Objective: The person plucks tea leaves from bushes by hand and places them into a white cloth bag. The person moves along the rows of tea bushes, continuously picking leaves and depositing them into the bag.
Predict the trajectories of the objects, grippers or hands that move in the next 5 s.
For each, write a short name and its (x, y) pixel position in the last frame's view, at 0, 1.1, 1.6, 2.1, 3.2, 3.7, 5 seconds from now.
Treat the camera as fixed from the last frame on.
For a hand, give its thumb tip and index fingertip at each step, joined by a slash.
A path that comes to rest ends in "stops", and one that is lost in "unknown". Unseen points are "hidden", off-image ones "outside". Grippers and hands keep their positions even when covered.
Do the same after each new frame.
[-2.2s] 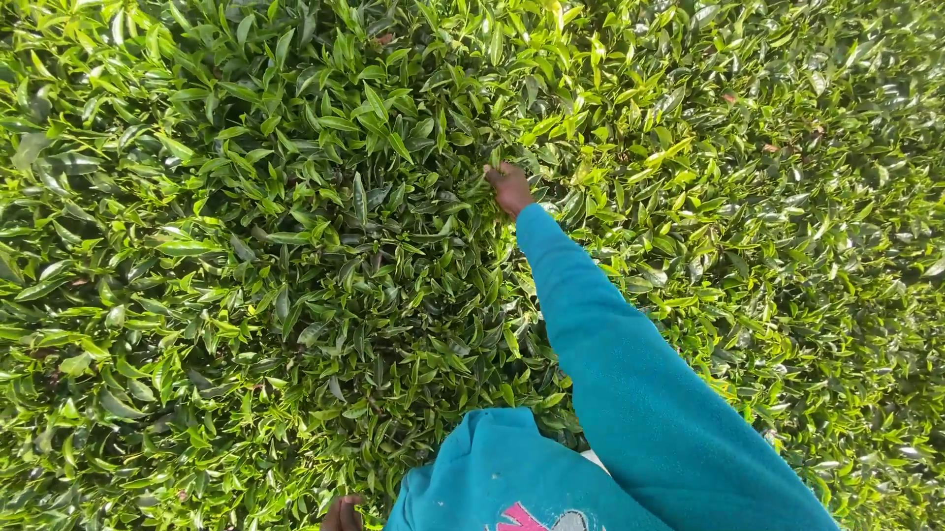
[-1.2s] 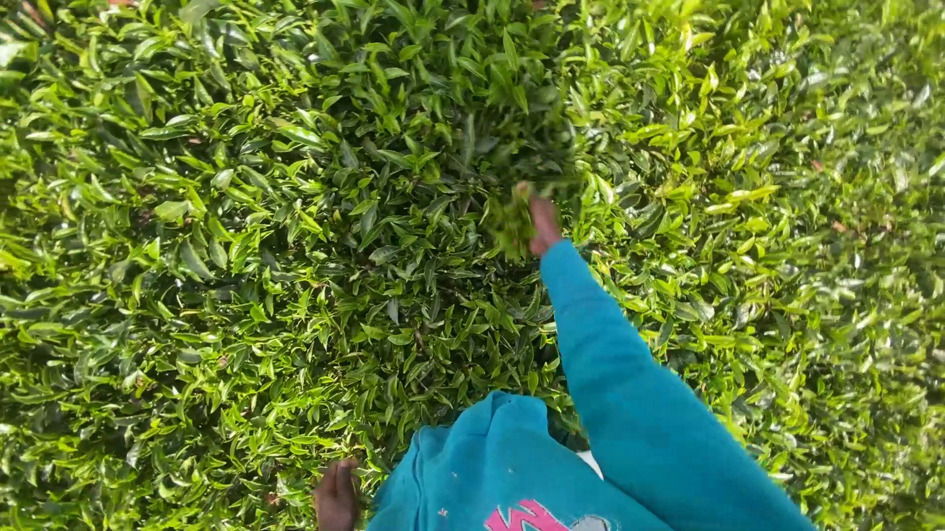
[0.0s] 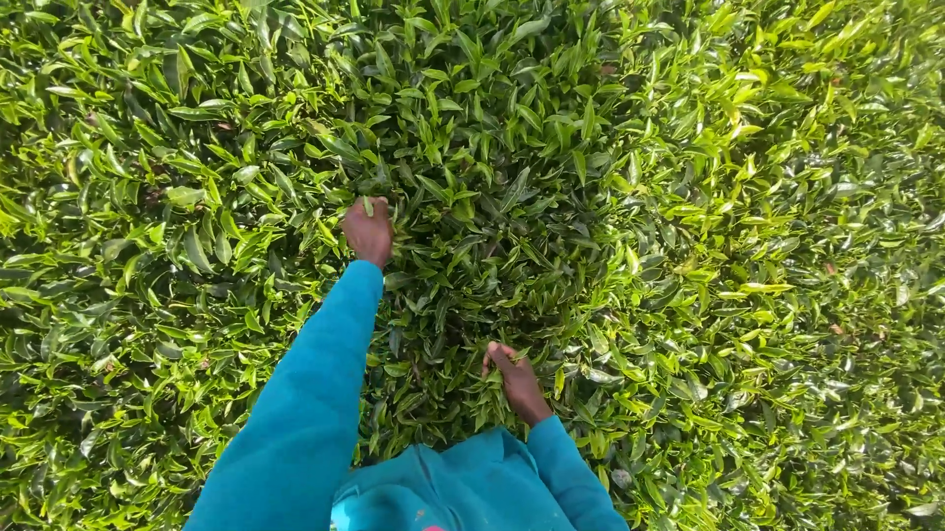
bunch of plucked green tea leaves: (495, 385) (487, 381) (487, 381) (493, 377) (487, 371) (484, 364) (475, 363)
bunch of plucked green tea leaves: (368, 208) (407, 227) (403, 248) (373, 258) (373, 177) (380, 143) (428, 161)
left hand: (381, 202)/(388, 209) (411, 210)/(420, 211) (386, 216)/(401, 230) (360, 237)/(371, 244) (373, 156)/(375, 158) (367, 103)/(384, 119) (441, 126)/(423, 151)
right hand: (492, 343)/(484, 365) (482, 340)/(476, 366) (486, 343)/(475, 363) (493, 341)/(495, 345) (483, 335)/(495, 343) (481, 332)/(486, 338) (475, 330)/(480, 337)

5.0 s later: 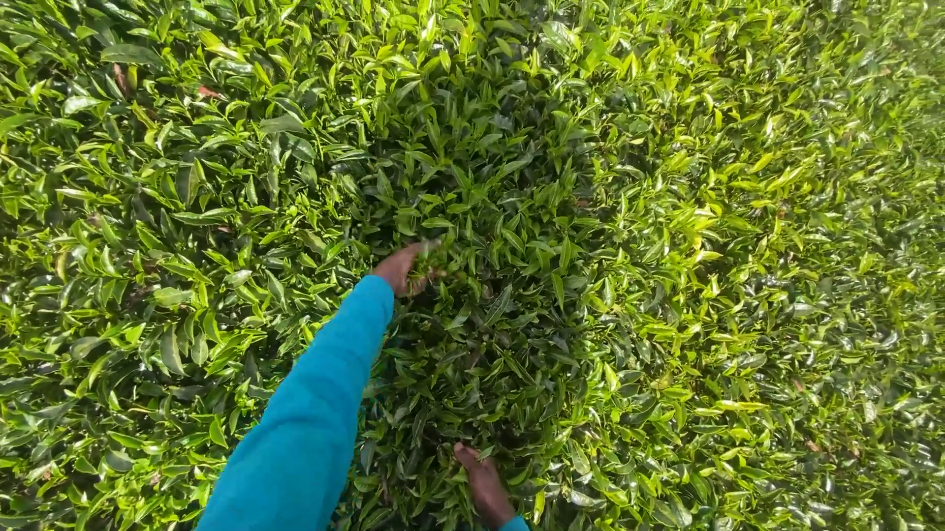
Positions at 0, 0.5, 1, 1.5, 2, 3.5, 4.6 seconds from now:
bunch of plucked green tea leaves: (422, 268) (420, 301) (426, 285) (428, 246) (434, 225) (495, 266) (528, 283)
left hand: (438, 240)/(418, 257) (413, 271)/(419, 281) (427, 264)/(432, 287) (419, 218)/(426, 235) (433, 200)/(437, 222) (490, 254)/(492, 246) (533, 250)/(511, 276)
right hand: (458, 442)/(462, 447) (452, 443)/(455, 450) (458, 442)/(459, 448) (455, 443)/(463, 450) (456, 445)/(462, 455) (453, 447)/(445, 453) (451, 448)/(443, 455)

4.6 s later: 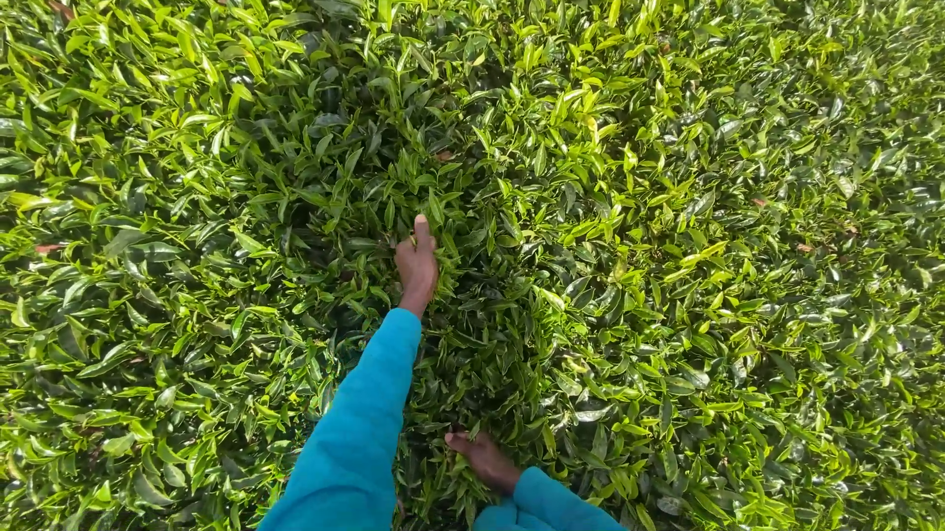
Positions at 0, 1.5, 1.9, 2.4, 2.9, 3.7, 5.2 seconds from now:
bunch of plucked green tea leaves: (456, 468) (499, 382) (477, 528) outside outside outside outside
bunch of plucked green tea leaves: (436, 254) outside (304, 451) (343, 494) (305, 466) (358, 518) (407, 511)
left hand: (422, 222)/(416, 255) outside/(359, 514) (274, 439)/(291, 427) (319, 475)/(343, 461) (268, 457)/(295, 449) (351, 503)/(368, 496) (416, 499)/(416, 514)
right hand: (447, 434)/(453, 440) (487, 345)/(486, 352) (447, 504)/(435, 478) (460, 530)/outside outside outside outside

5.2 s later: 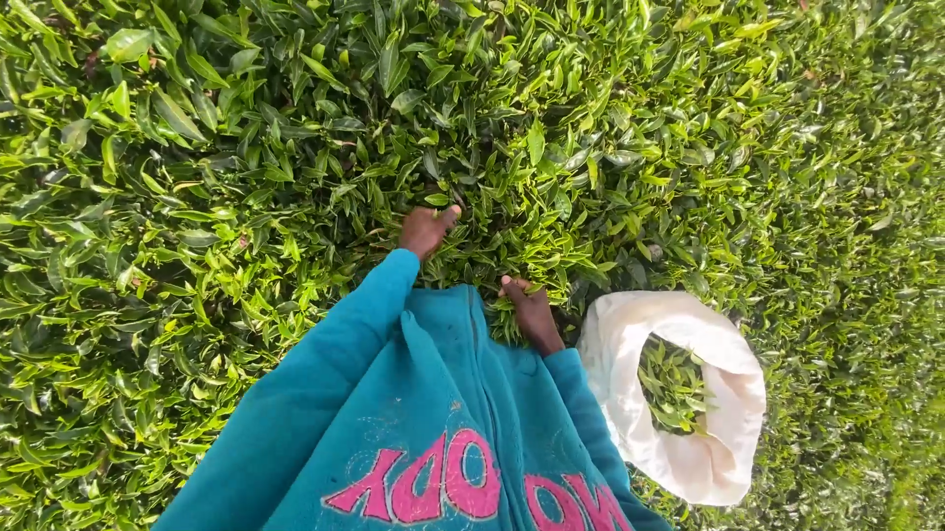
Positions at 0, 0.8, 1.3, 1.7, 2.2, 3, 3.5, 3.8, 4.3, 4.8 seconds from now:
bunch of plucked green tea leaves: (508, 308) (513, 304) (524, 302) (530, 303) (520, 304) (512, 304) (516, 306) (512, 306) (519, 311) (512, 315)
bunch of plucked green tea leaves: (443, 226) (468, 227) (441, 245) (441, 218) (295, 264) (251, 225) (330, 318) (354, 337) (359, 319) (326, 329)
left hand: (456, 213)/(449, 232) (480, 195)/(473, 219) (426, 213)/(437, 213) (433, 189)/(435, 196) (265, 243)/(278, 237) (242, 197)/(225, 192) (311, 293)/(333, 291) (346, 308)/(362, 312) (364, 292)/(366, 292) (283, 297)/(328, 294)
right hand: (503, 282)/(498, 299) (508, 276)/(503, 292) (524, 273)/(518, 290) (519, 280)/(518, 293) (511, 280)/(511, 294) (506, 280)/(505, 296) (513, 279)/(510, 295) (507, 277)/(505, 295) (516, 283)/(514, 298) (506, 286)/(505, 302)

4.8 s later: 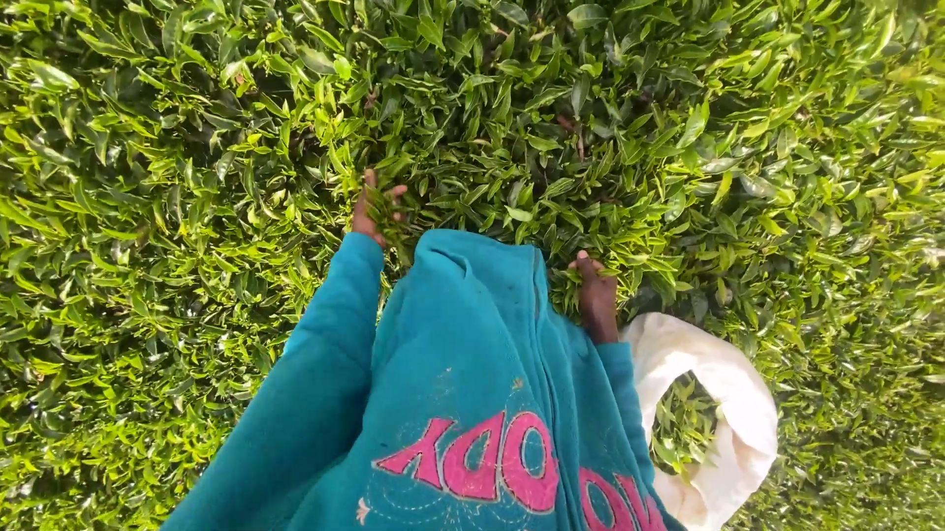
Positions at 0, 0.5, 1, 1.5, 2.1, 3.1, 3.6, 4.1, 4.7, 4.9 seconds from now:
bunch of plucked green tea leaves: (387, 215) (342, 228) (349, 217) (357, 173) (364, 159) (396, 192) (402, 165) (471, 154) (490, 175) (561, 152)
left hand: (363, 165)/(402, 183) (313, 219)/(302, 210) (364, 183)/(349, 186) (361, 145)/(349, 154) (340, 125)/(342, 149) (411, 179)/(410, 184) (391, 134)/(390, 150) (485, 130)/(484, 133) (501, 160)/(498, 153) (573, 139)/(570, 127)

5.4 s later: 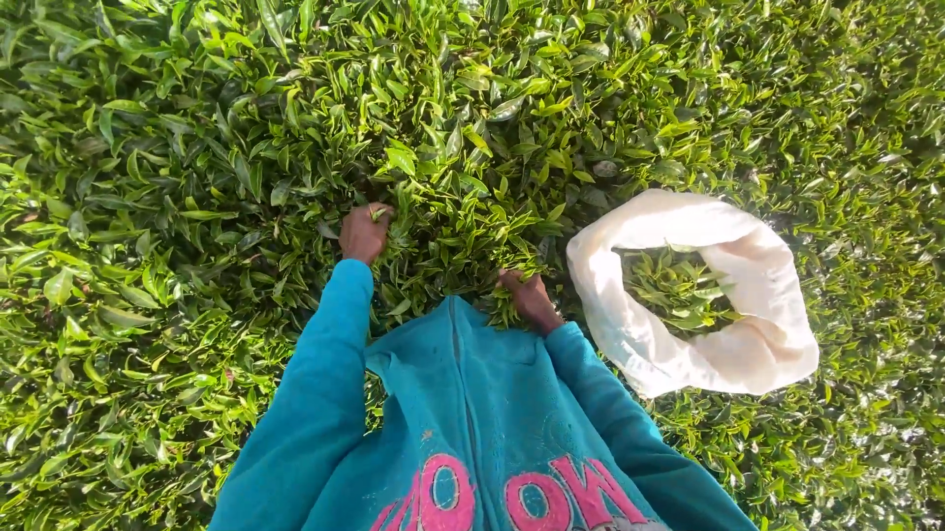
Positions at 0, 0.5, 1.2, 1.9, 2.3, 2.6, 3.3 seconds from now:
bunch of plucked green tea leaves: (506, 301) (513, 287) (480, 254) (516, 242) (496, 231) (520, 223) (539, 227)
bunch of plucked green tea leaves: (382, 226) (366, 242) (435, 299) (459, 283) (457, 282) (452, 272) (459, 249)
left hand: (388, 214)/(394, 212) (355, 219)/(368, 235) (424, 271)/(425, 267) (455, 251)/(448, 283) (437, 254)/(452, 262) (446, 254)/(449, 250) (452, 241)/(455, 235)
right hand: (493, 274)/(496, 284) (499, 260)/(500, 275) (464, 237)/(476, 243) (491, 214)/(501, 232) (476, 208)/(486, 227) (494, 196)/(484, 206) (523, 199)/(535, 214)

